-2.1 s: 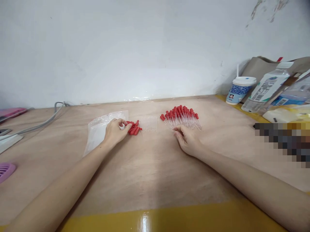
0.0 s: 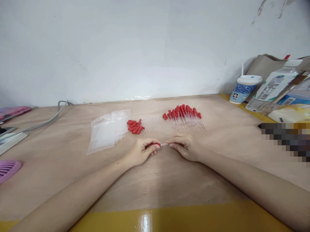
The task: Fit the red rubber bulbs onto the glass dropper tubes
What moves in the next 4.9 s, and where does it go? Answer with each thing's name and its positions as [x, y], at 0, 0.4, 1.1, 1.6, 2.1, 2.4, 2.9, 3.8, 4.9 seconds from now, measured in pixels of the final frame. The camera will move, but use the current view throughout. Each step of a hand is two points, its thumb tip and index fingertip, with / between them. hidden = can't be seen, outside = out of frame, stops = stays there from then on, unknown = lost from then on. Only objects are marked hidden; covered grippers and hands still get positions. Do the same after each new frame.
red rubber bulb: [156, 145] [156, 145] [155, 145] [155, 146] [163, 128] [170, 110] hidden hidden hidden
glass dropper tube: [166, 144] [167, 143] [166, 144] [166, 145] [174, 130] [175, 118] hidden hidden hidden
left hand: [159, 146]/[161, 147] [161, 147]/[162, 147] [160, 148]/[161, 146] [160, 148]/[161, 147] [155, 142]/[155, 136] [155, 142]/[156, 141] [155, 143]/[156, 141] [155, 144]/[156, 142] [142, 113]/[139, 117]
right hand: [172, 145]/[166, 146] [173, 144]/[167, 145] [173, 145]/[169, 146] [170, 145]/[169, 148] [178, 132]/[175, 134] [175, 118]/[177, 123] [168, 118]/[172, 120] [160, 122]/[161, 123] [180, 137]/[178, 138]

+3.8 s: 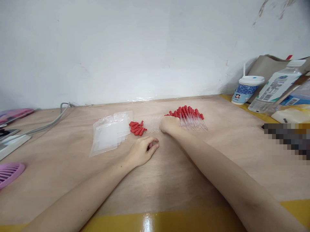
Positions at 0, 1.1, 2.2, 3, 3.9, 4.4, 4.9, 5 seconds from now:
red rubber bulb: [142, 123] [141, 118] [159, 145] [159, 149] [156, 143] [157, 146] stops
glass dropper tube: hidden [176, 134] [170, 145] [169, 147] [168, 142] [169, 145] stops
left hand: [158, 145]/[159, 144] [144, 115]/[141, 118] [163, 148]/[162, 147] [163, 151]/[163, 151] [161, 147]/[161, 143] [162, 149]/[162, 146] stops
right hand: [162, 123]/[163, 124] [183, 139]/[181, 139] [176, 146]/[171, 145] [174, 147]/[169, 148] [175, 143]/[173, 144] [173, 145]/[171, 147] [169, 145]/[175, 153] [169, 145]/[176, 153]

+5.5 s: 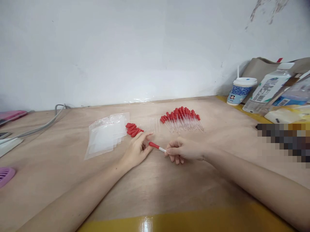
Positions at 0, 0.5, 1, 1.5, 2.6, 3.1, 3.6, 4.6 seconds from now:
red rubber bulb: [154, 145] [169, 114] hidden hidden hidden hidden hidden hidden
red rubber bulb: hidden hidden hidden hidden [135, 123] [153, 141] [153, 142] [154, 146]
glass dropper tube: hidden hidden hidden [163, 118] [170, 132] [168, 135] [165, 141] [166, 144]
left hand: [153, 145]/[155, 137] [155, 149]/[156, 148] [155, 149]/[157, 147] [153, 149]/[155, 148] [140, 120]/[140, 121] [157, 145]/[156, 142] [157, 145]/[158, 144] [159, 148]/[160, 146]
right hand: [165, 151]/[168, 156] [172, 118]/[175, 121] [162, 122]/[164, 123] [163, 121]/[164, 124] [177, 136]/[175, 135] [176, 138]/[171, 137] [171, 145]/[167, 145] [171, 145]/[170, 147]

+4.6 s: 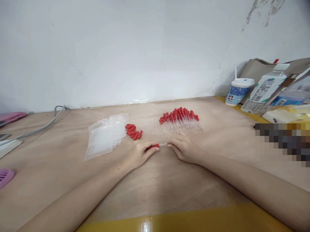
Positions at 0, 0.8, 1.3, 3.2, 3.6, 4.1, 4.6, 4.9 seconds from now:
left hand: [159, 149]/[160, 147] [158, 150]/[160, 147] [158, 151]/[160, 147] [140, 137]/[140, 137] [140, 136]/[138, 135] [150, 145]/[149, 143] [141, 132]/[142, 129] [144, 131]/[143, 129]
right hand: [170, 145]/[169, 147] [171, 147]/[169, 149] [166, 146]/[168, 153] [159, 125]/[161, 127] [180, 138]/[176, 137] [180, 139]/[176, 139] stops

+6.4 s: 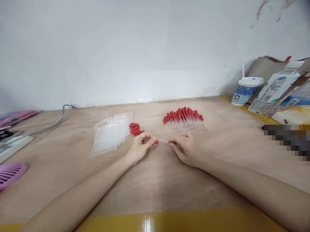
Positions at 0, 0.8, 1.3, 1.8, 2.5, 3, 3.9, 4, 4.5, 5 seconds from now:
red rubber bulb: [155, 142] [156, 143] [158, 148] [157, 146] [157, 148] [158, 149] [179, 111] [176, 110] hidden hidden
glass dropper tube: [166, 142] [167, 145] [169, 147] [169, 146] [168, 148] [168, 149] [183, 120] [180, 118] hidden hidden
left hand: [158, 138]/[154, 141] [161, 145]/[161, 145] [163, 150]/[164, 150] [160, 148]/[163, 146] [162, 151]/[164, 149] [162, 151]/[164, 150] [159, 152]/[161, 148] [158, 152]/[161, 149] [157, 146]/[155, 148] [147, 136]/[146, 135]
right hand: [172, 145]/[169, 144] [172, 147]/[168, 148] [174, 147]/[170, 148] [175, 147]/[174, 148] [172, 148]/[171, 151] [170, 148]/[171, 154] [181, 117]/[183, 124] [178, 115]/[180, 121] [164, 122]/[167, 125] unknown

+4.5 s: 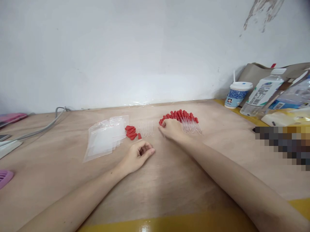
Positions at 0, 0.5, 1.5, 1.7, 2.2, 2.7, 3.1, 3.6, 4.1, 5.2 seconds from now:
red rubber bulb: [139, 136] [139, 138] [148, 147] [149, 148] [152, 144] [153, 148] [154, 150] [152, 147] [152, 150] [164, 125]
glass dropper tube: hidden hidden [168, 138] [168, 139] [164, 144] [164, 149] [164, 149] [163, 147] [164, 149] [172, 132]
left hand: [153, 149]/[151, 151] [143, 139]/[142, 138] [145, 149]/[152, 141] [152, 148]/[154, 146] [153, 146]/[154, 145] [155, 149]/[157, 148] [157, 152]/[158, 152] [155, 151]/[155, 146] [156, 153]/[157, 150] [152, 150]/[153, 144]

